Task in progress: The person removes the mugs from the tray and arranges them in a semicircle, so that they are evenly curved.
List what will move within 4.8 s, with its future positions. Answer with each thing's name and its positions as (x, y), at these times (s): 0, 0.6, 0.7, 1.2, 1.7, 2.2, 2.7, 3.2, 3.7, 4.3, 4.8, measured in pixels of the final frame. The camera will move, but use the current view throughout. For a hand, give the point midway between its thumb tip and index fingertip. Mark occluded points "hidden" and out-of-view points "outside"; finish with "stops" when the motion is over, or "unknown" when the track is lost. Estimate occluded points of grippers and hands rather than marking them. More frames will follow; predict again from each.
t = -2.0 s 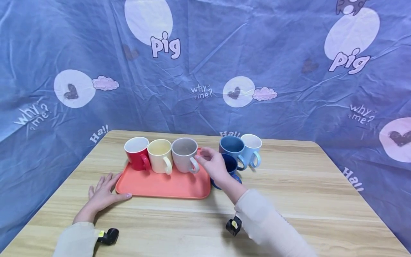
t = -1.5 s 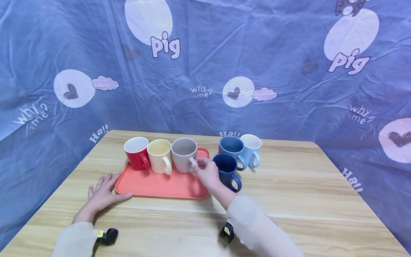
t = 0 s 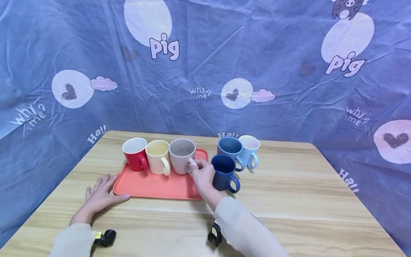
gray mug: (182, 156) (181, 150) (183, 148) (189, 135) (209, 129) (235, 125) (259, 124) (276, 129) (281, 139) (277, 148) (274, 153)
right hand: (194, 164) (195, 157) (196, 155) (205, 142) (227, 135) (255, 131) (281, 132) (297, 136) (298, 144) (291, 153) (288, 159)

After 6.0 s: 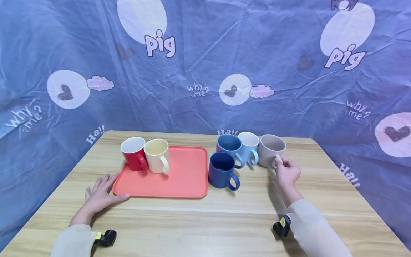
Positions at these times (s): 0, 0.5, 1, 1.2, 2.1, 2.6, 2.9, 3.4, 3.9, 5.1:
right hand: (282, 159) (282, 160) (283, 160) (283, 160) (264, 122) (215, 126) (192, 137) (169, 156) (165, 162) (175, 159)

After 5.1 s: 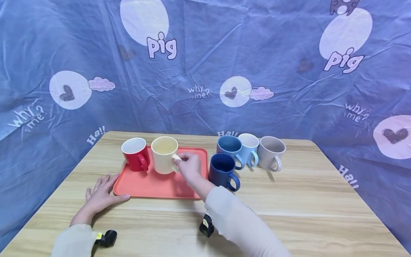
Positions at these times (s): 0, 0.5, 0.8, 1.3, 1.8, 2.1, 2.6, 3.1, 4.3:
cream yellow mug: (164, 155) (176, 135) (192, 126) (228, 118) (260, 119) (276, 121) (297, 128) (307, 140) (297, 162)
right hand: (176, 160) (189, 139) (207, 129) (246, 120) (279, 122) (297, 125) (318, 134) (326, 147) (314, 169)

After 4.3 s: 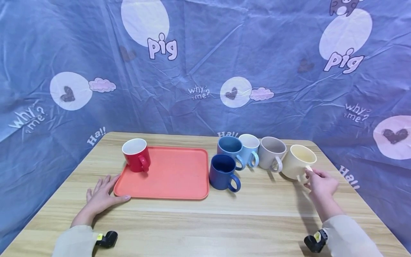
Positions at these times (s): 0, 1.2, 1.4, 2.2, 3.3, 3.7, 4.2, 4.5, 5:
right hand: (314, 169) (306, 173) (306, 173) (304, 175) (263, 130) (221, 127) (188, 134) (172, 142) (154, 155)

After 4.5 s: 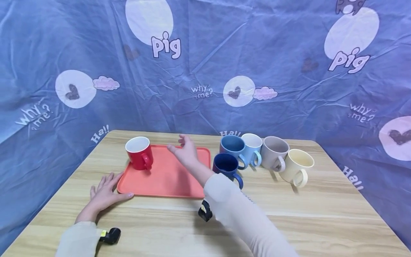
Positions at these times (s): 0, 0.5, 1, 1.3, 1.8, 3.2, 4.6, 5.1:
red mug with white interior: (139, 153) (139, 153) (139, 153) (139, 153) (140, 155) (155, 160) (195, 127) (227, 124)
right hand: (175, 140) (157, 153) (149, 158) (146, 159) (147, 161) (167, 163) (211, 130) (247, 127)

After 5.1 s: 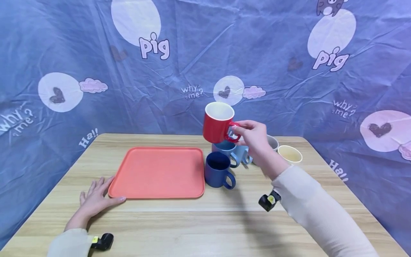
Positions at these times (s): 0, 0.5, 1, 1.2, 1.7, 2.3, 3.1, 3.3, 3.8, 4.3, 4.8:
red mug with white interior: (218, 123) (248, 125) (280, 130) (291, 133) (316, 145) (325, 156) (320, 171) (317, 173) (313, 176) (310, 178) hidden
right hand: (237, 125) (269, 128) (303, 135) (315, 140) (342, 154) (350, 166) (340, 181) (336, 183) (329, 185) (324, 187) unknown

